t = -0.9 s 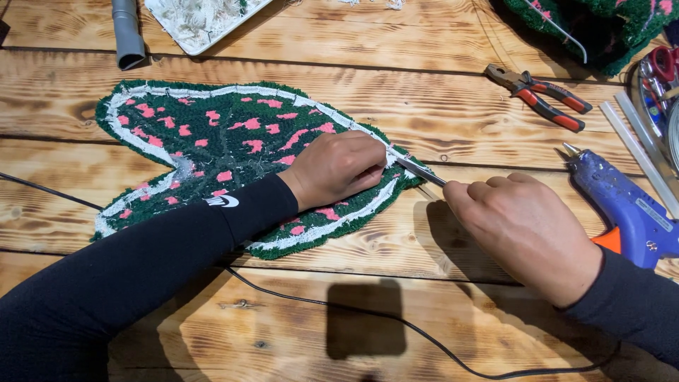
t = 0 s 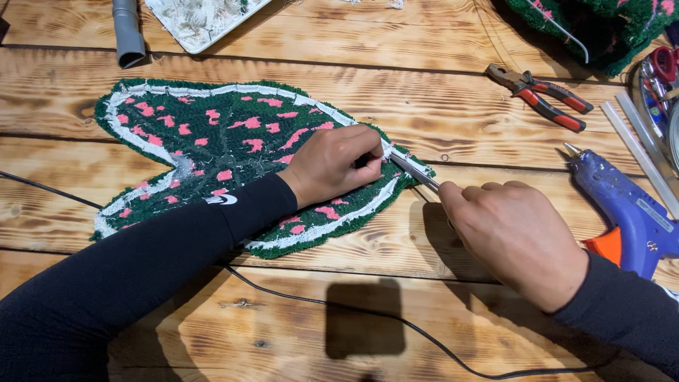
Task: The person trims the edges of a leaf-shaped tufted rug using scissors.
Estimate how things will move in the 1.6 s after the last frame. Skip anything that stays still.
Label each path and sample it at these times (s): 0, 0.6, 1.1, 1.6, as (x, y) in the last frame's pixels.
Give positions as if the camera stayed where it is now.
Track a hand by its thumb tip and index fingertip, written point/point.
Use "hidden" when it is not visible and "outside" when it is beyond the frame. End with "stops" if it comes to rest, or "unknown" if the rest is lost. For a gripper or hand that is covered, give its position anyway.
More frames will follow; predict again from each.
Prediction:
metal scissors: (426, 180) (424, 180) (433, 174) (441, 142)
small white fabric scrap: (384, 154) (375, 144) (351, 177) (322, 105)
left hand: (378, 161)/(372, 154) (372, 147)/(374, 136) (343, 187)/(346, 171) (324, 106)/(321, 105)
right hand: (463, 217)/(454, 196) (451, 217)/(460, 203) (462, 220)/(480, 197) (448, 180)/(473, 164)

